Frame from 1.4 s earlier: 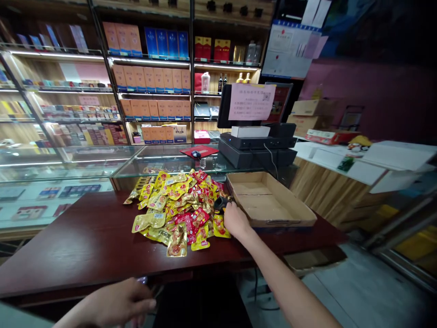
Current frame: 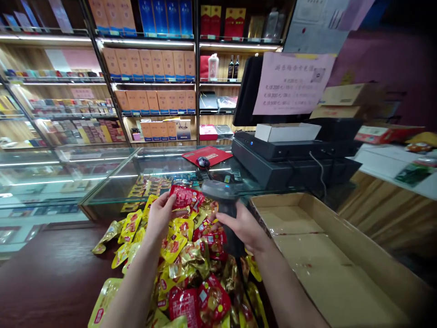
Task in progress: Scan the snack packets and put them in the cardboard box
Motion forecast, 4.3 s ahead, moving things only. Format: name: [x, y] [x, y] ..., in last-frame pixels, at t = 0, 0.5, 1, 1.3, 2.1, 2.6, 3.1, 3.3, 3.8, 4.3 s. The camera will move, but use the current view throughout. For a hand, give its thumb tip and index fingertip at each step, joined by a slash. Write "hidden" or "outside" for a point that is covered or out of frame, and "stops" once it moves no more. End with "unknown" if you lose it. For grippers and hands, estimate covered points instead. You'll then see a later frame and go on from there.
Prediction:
grey handheld barcode scanner: [225, 206] [214, 211] [204, 212] [193, 221] [192, 222] [218, 212] [226, 211] [231, 214] [369, 250] outside
red snack packet: [186, 198] [185, 198] [181, 193] [176, 191] [177, 191] [195, 200] [199, 197] [200, 196] [284, 207] [66, 278]
left hand: [178, 194]/[179, 194] [186, 196]/[181, 195] [180, 196]/[177, 196] [174, 194]/[172, 195] [174, 194]/[172, 194] [188, 200]/[187, 198] [199, 209]/[195, 197] [205, 212]/[199, 200] [331, 238]/[311, 221] [303, 265]/[284, 244]
right hand: [216, 212]/[217, 206] [203, 215]/[206, 211] [201, 227]/[201, 214] [187, 234]/[188, 222] [186, 236]/[188, 223] [211, 208]/[210, 206] [219, 205]/[217, 200] [223, 208]/[222, 204] [360, 238]/[342, 226] outside

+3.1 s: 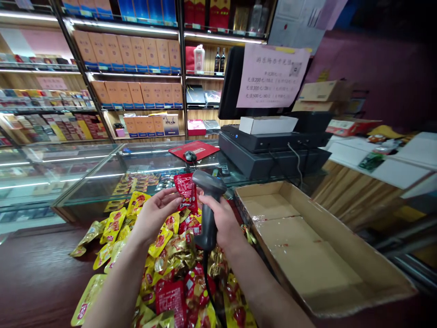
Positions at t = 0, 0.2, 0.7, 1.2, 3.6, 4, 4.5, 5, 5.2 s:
grey handheld barcode scanner: [209, 200] [213, 203] [329, 224] outside [115, 300] [214, 274] [230, 259] [189, 195] [188, 196]
shallow cardboard box: [305, 243] [305, 243] [305, 243] [285, 231] hidden outside stops
red snack packet: [186, 191] [187, 190] [262, 193] [41, 284] stops
left hand: [182, 201]/[179, 190] [188, 204]/[183, 192] [300, 216]/[285, 204] [279, 244]/[264, 228] unknown
right hand: [201, 195]/[201, 191] [205, 198]/[205, 194] [322, 214]/[309, 206] [408, 246]/[413, 252] [81, 322]/[102, 283] [195, 280]/[194, 251] [209, 263]/[207, 253] [181, 204]/[183, 202] [180, 204]/[184, 201]

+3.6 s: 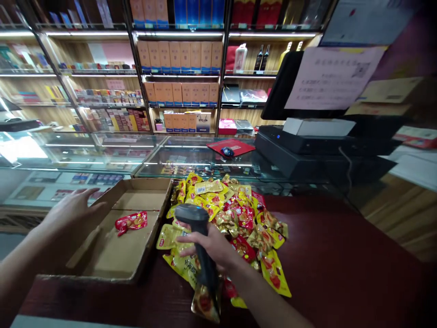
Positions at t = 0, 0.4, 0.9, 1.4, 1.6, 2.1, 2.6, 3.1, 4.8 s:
grey handheld barcode scanner: [197, 232] [270, 231] [286, 221] [243, 178] [240, 179] [236, 182] [226, 189] stops
gold snack packet: hidden hidden hidden hidden hidden [194, 187] [201, 167] [204, 166] [142, 201]
right hand: [185, 235]/[184, 223] [257, 229]/[251, 215] [271, 219]/[263, 217] [237, 183]/[236, 183] [235, 184]/[235, 184] [229, 190]/[231, 192] [221, 198]/[217, 192] [220, 196]/[218, 192] [220, 199]/[219, 201]

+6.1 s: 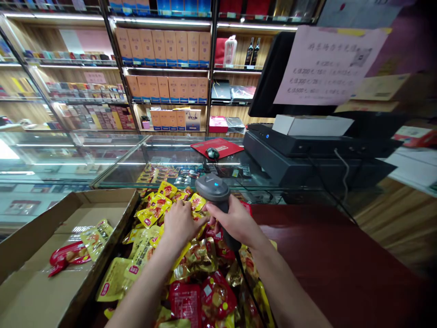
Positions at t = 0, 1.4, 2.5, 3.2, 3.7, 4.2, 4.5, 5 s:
grey handheld barcode scanner: [216, 195] [186, 216] [188, 215] [125, 237] [145, 237] [219, 243] [213, 244] [206, 234]
yellow snack packet: [196, 204] [163, 183] [167, 183] [70, 207] hidden hidden hidden hidden
left hand: [203, 216]/[191, 210] [167, 185]/[167, 182] [169, 186]/[170, 183] [70, 213]/[81, 204] [107, 226]/[113, 211] [173, 256]/[164, 242] [187, 243]/[163, 242] [173, 225]/[170, 225]
right hand: [206, 205]/[207, 204] [180, 230]/[179, 217] [181, 230]/[181, 217] [107, 258]/[117, 255] [129, 256]/[137, 252] [209, 255]/[213, 256] [203, 258]/[206, 255] [196, 249]/[201, 243]

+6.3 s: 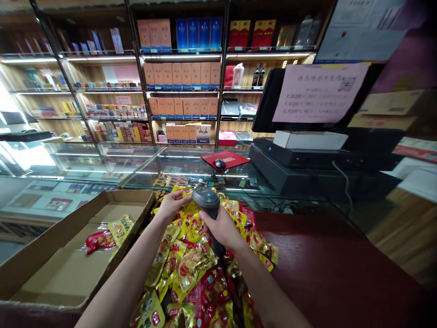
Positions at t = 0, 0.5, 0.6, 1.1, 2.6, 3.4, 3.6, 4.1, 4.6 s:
grey handheld barcode scanner: [208, 204] [208, 204] [208, 204] [208, 206] [138, 221] [225, 202] [230, 199] [222, 201] [215, 206]
yellow snack packet: [183, 196] [183, 196] [183, 196] [183, 196] [108, 227] stops
gold snack packet: hidden hidden hidden hidden hidden [207, 210] [207, 210] [199, 203] [190, 195]
left hand: [193, 198]/[191, 197] [193, 198]/[190, 197] [193, 198]/[190, 198] [192, 198]/[190, 198] [113, 235]/[122, 222] [205, 212]/[203, 205] [211, 215]/[207, 204] [207, 213]/[205, 215] [188, 191]/[186, 195]
right hand: [200, 212]/[203, 215] [199, 213]/[204, 215] [199, 213]/[204, 215] [199, 213]/[202, 216] [124, 234]/[131, 230] [217, 207]/[215, 210] [222, 203]/[221, 205] [214, 209]/[214, 209] [205, 214]/[208, 216]

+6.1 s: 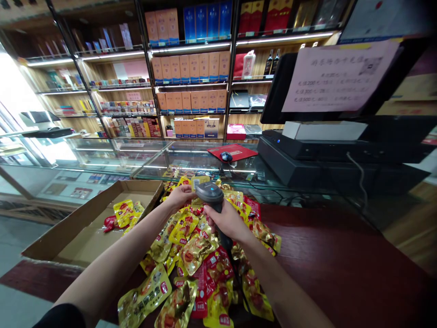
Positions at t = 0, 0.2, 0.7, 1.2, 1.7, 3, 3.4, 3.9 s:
grey handheld barcode scanner: [213, 200] [213, 199] [213, 199] [202, 199] [144, 199] [241, 193] [247, 191] [247, 193]
gold snack packet: [199, 185] [200, 185] [200, 184] [182, 183] [121, 192] [129, 230] stops
left hand: [202, 196]/[197, 193] [201, 196]/[197, 193] [201, 196]/[196, 193] [182, 191]/[182, 188] [118, 190]/[122, 184] [226, 202]/[224, 198] [234, 213]/[232, 202] [235, 217]/[236, 218]
right hand: [205, 207]/[208, 209] [205, 206]/[208, 209] [204, 207]/[208, 208] [190, 207]/[196, 209] [131, 210]/[138, 209] [232, 196]/[232, 200] [239, 197]/[239, 200] [239, 199]/[241, 201]

